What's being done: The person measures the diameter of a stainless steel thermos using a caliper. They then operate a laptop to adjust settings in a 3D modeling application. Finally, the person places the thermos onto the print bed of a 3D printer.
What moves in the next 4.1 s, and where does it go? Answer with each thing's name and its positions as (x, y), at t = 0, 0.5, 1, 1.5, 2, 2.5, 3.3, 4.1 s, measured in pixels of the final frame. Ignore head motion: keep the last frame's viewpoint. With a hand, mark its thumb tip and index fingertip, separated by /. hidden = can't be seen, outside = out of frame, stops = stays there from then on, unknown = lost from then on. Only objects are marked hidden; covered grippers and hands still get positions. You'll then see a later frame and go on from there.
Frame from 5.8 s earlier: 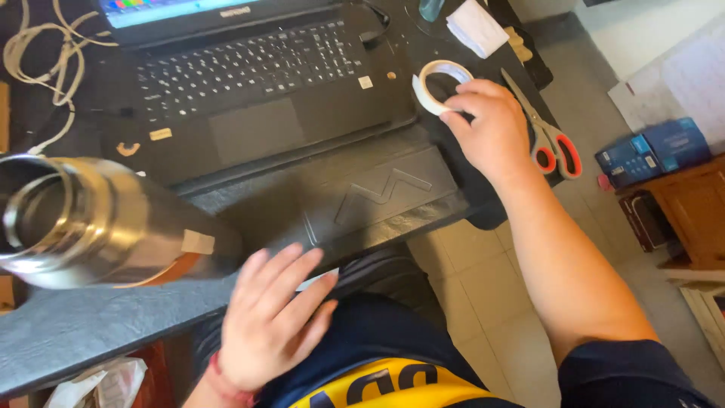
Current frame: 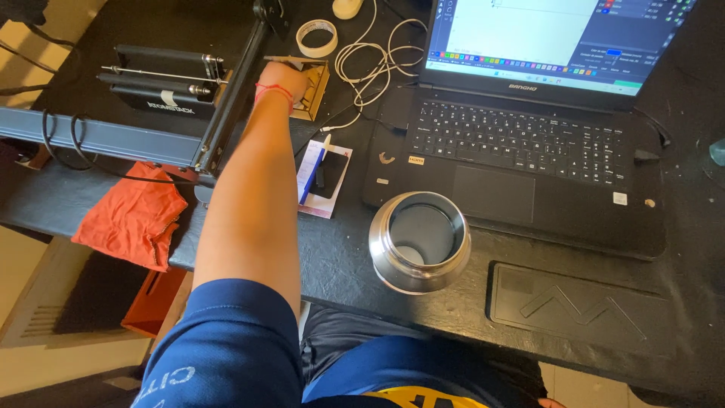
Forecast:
black plastic caliper case: (580, 309) (580, 309) (580, 309) (580, 309) (580, 309) (580, 309) (585, 311) (588, 331)
small flat wooden piece: hidden hidden hidden (322, 120) (350, 177) (356, 185) hidden hidden
left hand: (307, 74)/(296, 85) (288, 90)/(291, 89) (291, 104)/(289, 101) (302, 117)/(307, 106) (347, 177)/(329, 189) (343, 185)/(338, 194) (526, 340)/(552, 283) outside

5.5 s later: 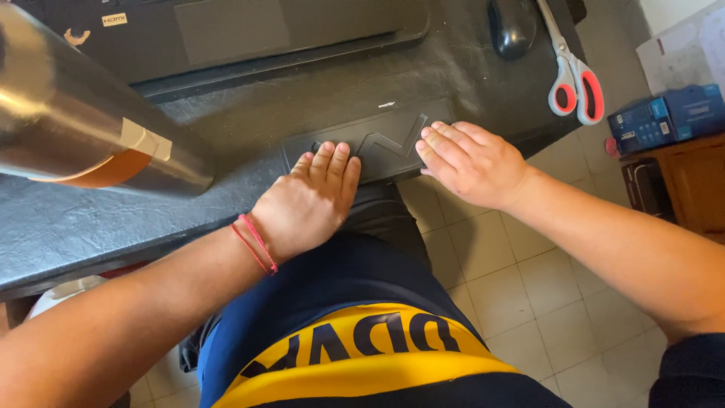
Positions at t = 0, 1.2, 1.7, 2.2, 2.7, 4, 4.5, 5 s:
black plastic caliper case: (374, 142) (373, 128) (368, 109) (359, 113) (381, 129) (374, 111) stops
metal caliper: hidden (360, 133) (350, 134) (340, 148) (468, 240) hidden hidden (262, 312)
black computer mouse: (512, 25) (512, 25) (512, 25) (512, 25) (512, 25) (514, 10) stops
left hand: (340, 193)/(355, 163) (307, 85)/(311, 56) (264, 79)/(305, 58) (269, 89)/(301, 67) (332, 172)/(345, 150) unknown
right hand: (419, 167)/(419, 144) (367, 148)/(362, 130) (334, 150)/(339, 133) (347, 154)/(341, 132) (456, 251)/(457, 212) (498, 24)/outside (501, 22)/outside (506, 17)/outside

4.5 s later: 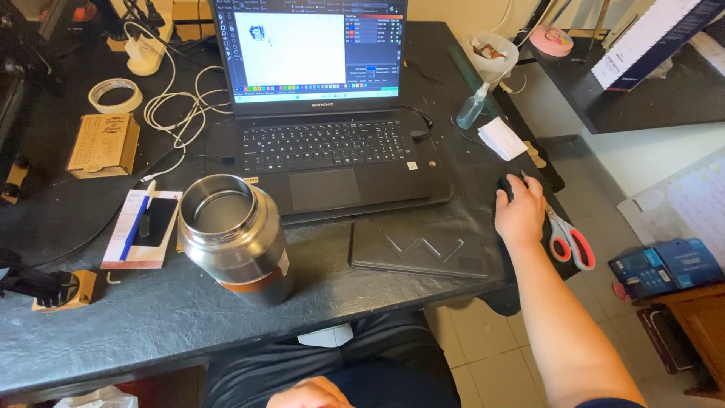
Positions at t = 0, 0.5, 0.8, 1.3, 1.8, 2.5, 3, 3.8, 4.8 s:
stainless steel thermos: (240, 244) (240, 244) (240, 244) (240, 244) (240, 244) (240, 244) (240, 244) hidden (235, 281)
metal caliper: hidden outside outside (357, 381) (352, 396) (359, 390) (363, 391) (438, 362) (449, 355)
right hand: (502, 192)/(511, 178) (505, 190)/(513, 177) (504, 189)/(520, 171) (379, 391)/(370, 398) (365, 402)/outside (382, 400)/outside (409, 400)/(429, 406) (455, 396)/(445, 407) (485, 406)/(471, 392)

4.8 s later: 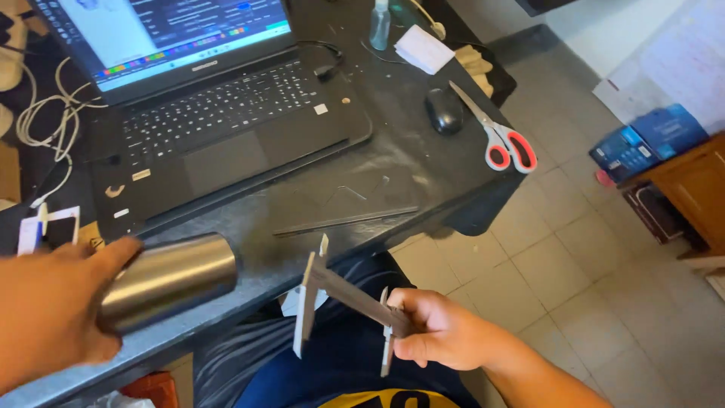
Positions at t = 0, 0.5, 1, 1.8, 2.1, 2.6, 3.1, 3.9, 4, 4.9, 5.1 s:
stainless steel thermos: (153, 286) (193, 331) (186, 344) (189, 348) (203, 341) (200, 341) stops
metal caliper: (362, 306) (350, 248) (254, 278) (233, 294) (239, 292) (235, 292) (234, 296) (223, 300) stops
left hand: (115, 349)/(136, 250) (182, 360)/(185, 308) (166, 384)/(177, 323) (178, 386)/(170, 321) (189, 380)/(137, 327) (192, 380)/(124, 335) (196, 380)/(128, 338) stops
right hand: (398, 349)/(397, 333) (385, 294)/(393, 275) (301, 291)/(299, 261) (277, 300)/(274, 274) (281, 296)/(278, 269) (282, 292)/(277, 267) (276, 292)/(276, 273) (268, 295)/(267, 280) stops

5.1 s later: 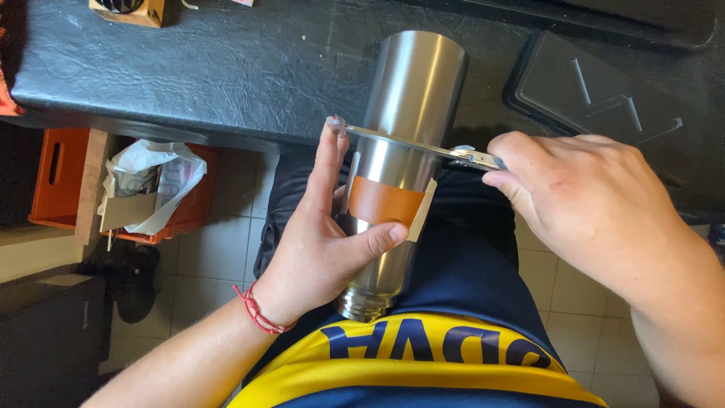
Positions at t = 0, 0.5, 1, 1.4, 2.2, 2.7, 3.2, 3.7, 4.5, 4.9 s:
metal caliper: (438, 151) (441, 151) (440, 150) (439, 150) (442, 150) (441, 150) (440, 150) (446, 134) (457, 94) (459, 96)
left hand: (401, 232)/(328, 126) (401, 231)/(339, 125) (399, 230)/(340, 127) (399, 229)/(341, 127) (401, 228)/(341, 126) (402, 228)/(342, 127) (401, 230)/(343, 131) (405, 221)/(344, 111) (419, 181)/(386, 77) (421, 182)/(386, 76)
right hand: (490, 184)/(515, 166) (490, 181)/(515, 165) (488, 179)/(509, 161) (488, 180)/(512, 163) (486, 183)/(513, 167) (487, 182)/(512, 164) (489, 178)/(512, 161) (495, 169)/(519, 148) (502, 131)/(534, 131) (503, 131)/(529, 132)

